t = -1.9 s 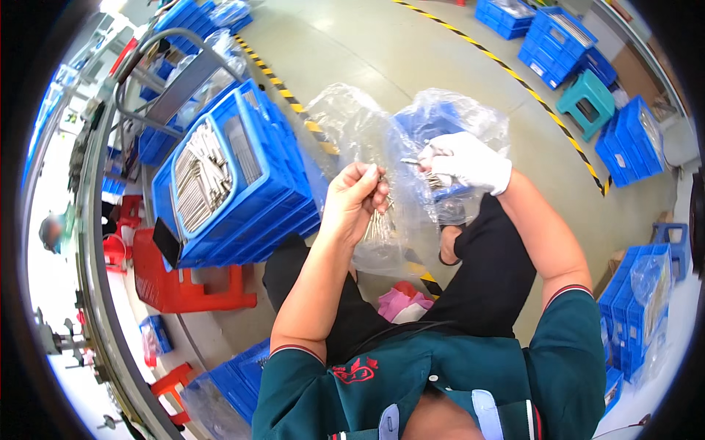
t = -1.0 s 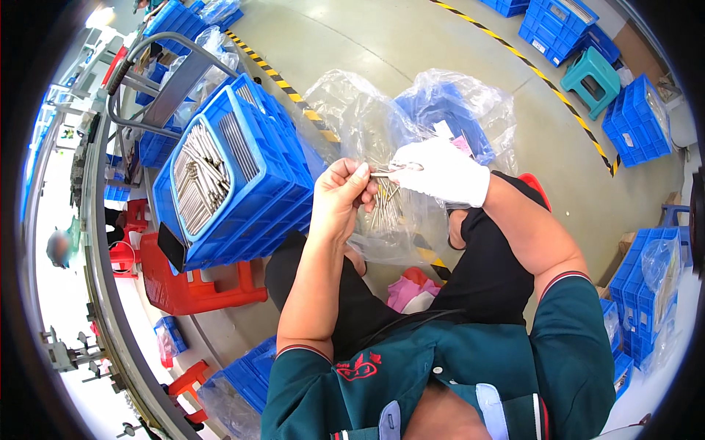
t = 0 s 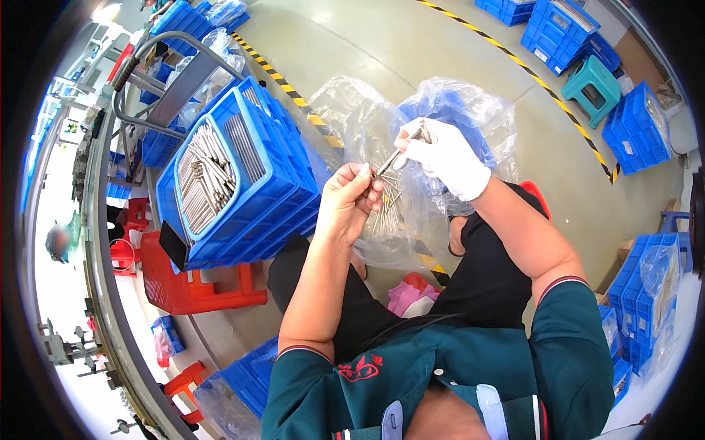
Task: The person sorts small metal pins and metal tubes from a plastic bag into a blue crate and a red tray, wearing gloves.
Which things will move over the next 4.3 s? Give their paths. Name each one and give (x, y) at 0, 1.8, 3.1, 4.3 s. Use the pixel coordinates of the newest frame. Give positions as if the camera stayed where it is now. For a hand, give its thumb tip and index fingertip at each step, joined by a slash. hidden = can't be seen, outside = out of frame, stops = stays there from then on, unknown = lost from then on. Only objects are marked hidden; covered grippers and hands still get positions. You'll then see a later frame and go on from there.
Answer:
bunch of thin metal tubes: (405, 145) (500, 200) (395, 183) (397, 158)
left hand: (366, 168)/(371, 172) (393, 168)/(396, 170) (371, 178)/(372, 181) (361, 173)/(366, 176)
right hand: (401, 146)/(400, 144) (534, 209)/(535, 209) (396, 189)/(401, 183) (392, 168)/(391, 161)

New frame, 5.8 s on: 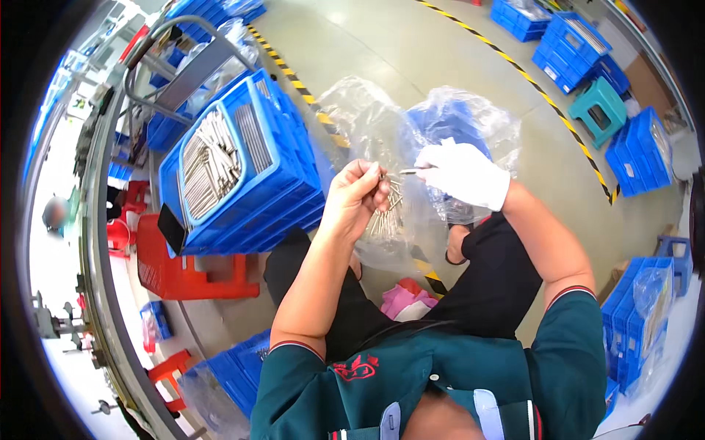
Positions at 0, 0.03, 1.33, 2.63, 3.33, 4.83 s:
small metal socket gauge: (382, 175) (380, 174) (372, 181) (366, 179) (321, 188) (294, 214)
bunch of thin metal tubes: (414, 170) (404, 174) (405, 157) (452, 97) (406, 109) hidden
left hand: (374, 168)/(378, 172) (372, 166)/(376, 172) (364, 172)/(369, 176) (359, 169)/(360, 174) (312, 182)/(317, 184) (285, 209)/(292, 211)
right hand: (429, 170)/(426, 166) (418, 175)/(417, 173) (412, 150)/(408, 149) (453, 93)/(451, 95) (409, 112)/(405, 105) (390, 237)/(390, 234)

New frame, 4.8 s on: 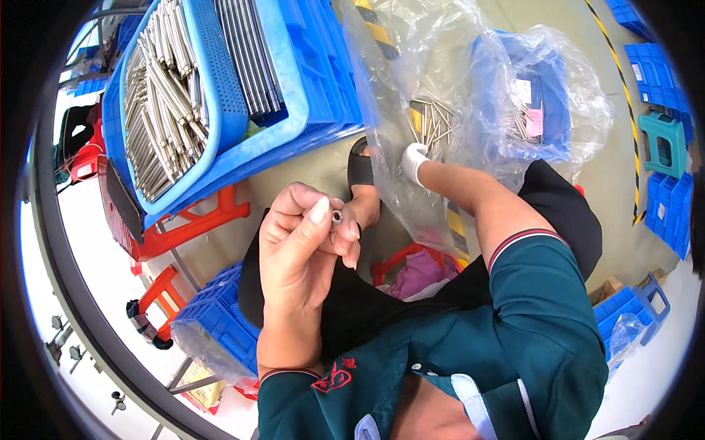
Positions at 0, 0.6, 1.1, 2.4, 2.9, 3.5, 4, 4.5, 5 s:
small metal socket gauge: (336, 217) (365, 187) (447, 160) (501, 196) (507, 202) (515, 178) (502, 162) (504, 178) (505, 195)
bunch of thin metal tubes: hidden (426, 138) (537, 157) (560, 206) (552, 204) (540, 123) (555, 100) (562, 183) (553, 190)
left hand: (318, 206)/(331, 206) (349, 172)/(363, 175) (442, 140)/(448, 149) (514, 181)/(499, 191) (518, 195)/(508, 189) (523, 166)/(515, 169) (502, 148)/(501, 152) (508, 164)/(508, 170) (512, 183)/(502, 184)
right hand: (420, 167)/(421, 162) (431, 147)/(433, 144) (523, 184)/(522, 189) (542, 236)/(537, 228) (538, 235)/(532, 222) (546, 132)/(544, 127) (552, 106)/(545, 108) (549, 219)/(545, 197) (539, 222)/(537, 205)

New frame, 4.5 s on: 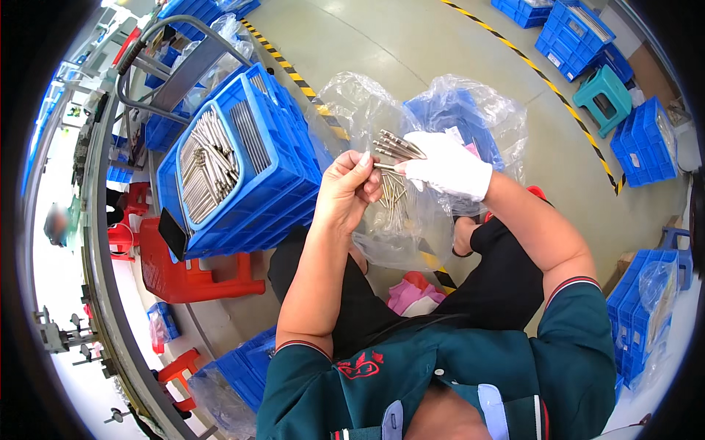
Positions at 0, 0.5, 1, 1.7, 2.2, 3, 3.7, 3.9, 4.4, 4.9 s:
small metal socket gauge: (371, 165) (378, 174) (370, 164) (386, 172) (382, 165) (396, 169) (380, 158) (373, 157) (376, 169) (354, 171)
bunch of thin metal tubes: (401, 150) (398, 156) (406, 147) (414, 112) (413, 121) (470, 77) (467, 119) (438, 113) (407, 155) (403, 166)
left hand: (367, 156)/(373, 161) (375, 165)/(374, 170) (365, 157)/(368, 163) (371, 157)/(381, 162) (368, 156)/(372, 164) (392, 154)/(392, 161) (375, 150)/(377, 157) (366, 153)/(372, 155) (370, 159)/(375, 164) (353, 158)/(352, 163)
right hand: (400, 169)/(404, 165) (395, 174)/(402, 172) (406, 166)/(405, 170) (398, 125)/(399, 130) (396, 133)/(398, 132) (453, 83)/(453, 87) (461, 126)/(465, 127) (434, 124)/(435, 124) (404, 175)/(405, 172) (403, 185)/(410, 188)

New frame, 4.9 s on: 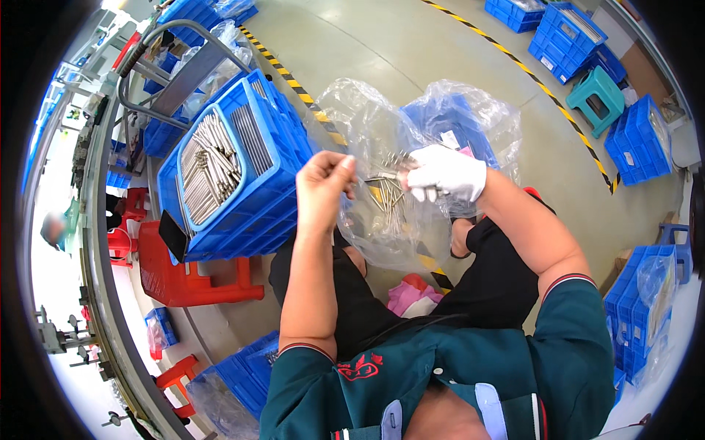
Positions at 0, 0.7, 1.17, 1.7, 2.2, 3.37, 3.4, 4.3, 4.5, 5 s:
small metal socket gauge: (354, 172) (385, 169) (380, 168) (379, 166) (369, 158) (366, 165) (369, 165) (376, 170) (375, 167) (379, 175)
bunch of thin metal tubes: (401, 166) (417, 128) (419, 134) (450, 122) (444, 128) (411, 141) (412, 138) (415, 124) (415, 123) (538, 157)
left hand: (353, 159)/(352, 164) (374, 159)/(380, 165) (371, 160)/(376, 165) (374, 156)/(376, 160) (362, 153)/(367, 156) (359, 157)/(365, 162) (362, 158)/(370, 164) (367, 161)/(371, 167) (368, 160)/(372, 164) (373, 168)/(377, 173)
right hand: (401, 184)/(408, 188) (400, 138)/(401, 134) (398, 144)/(399, 139) (447, 127)/(453, 125) (445, 134)/(451, 131) (401, 147)/(401, 156) (401, 143)/(400, 153) (401, 135)/(399, 133) (399, 135)/(398, 134) (532, 158)/(535, 157)

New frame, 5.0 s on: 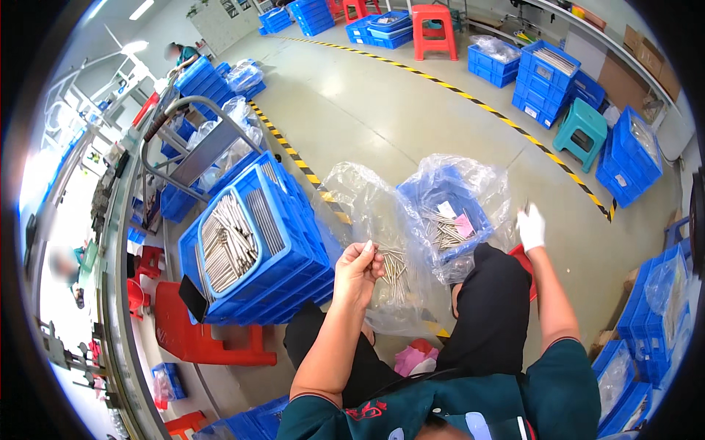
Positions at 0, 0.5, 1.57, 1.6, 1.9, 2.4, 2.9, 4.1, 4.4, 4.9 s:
bunch of thin metal tubes: (525, 208) (517, 265) (379, 246) (380, 243) (386, 243) (397, 207) (397, 215) (397, 220) (387, 237) (381, 244)
left hand: (369, 243)/(373, 247) (370, 242)/(375, 245) (360, 245)/(359, 249) (360, 244)/(358, 249) (368, 247)/(367, 248) (364, 243)/(367, 246) (365, 241)/(367, 246) (361, 236)/(364, 241) (358, 241)/(359, 245) (357, 243)/(356, 247)
right hand: (520, 210)/(523, 208) (511, 269)/(517, 270) (377, 256)/(389, 258) (377, 255)/(388, 258) (385, 253)/(389, 260) (383, 214)/(384, 217) (386, 226)/(385, 223) (399, 222)/(401, 223) (387, 242)/(392, 238) (382, 249)/(388, 244)

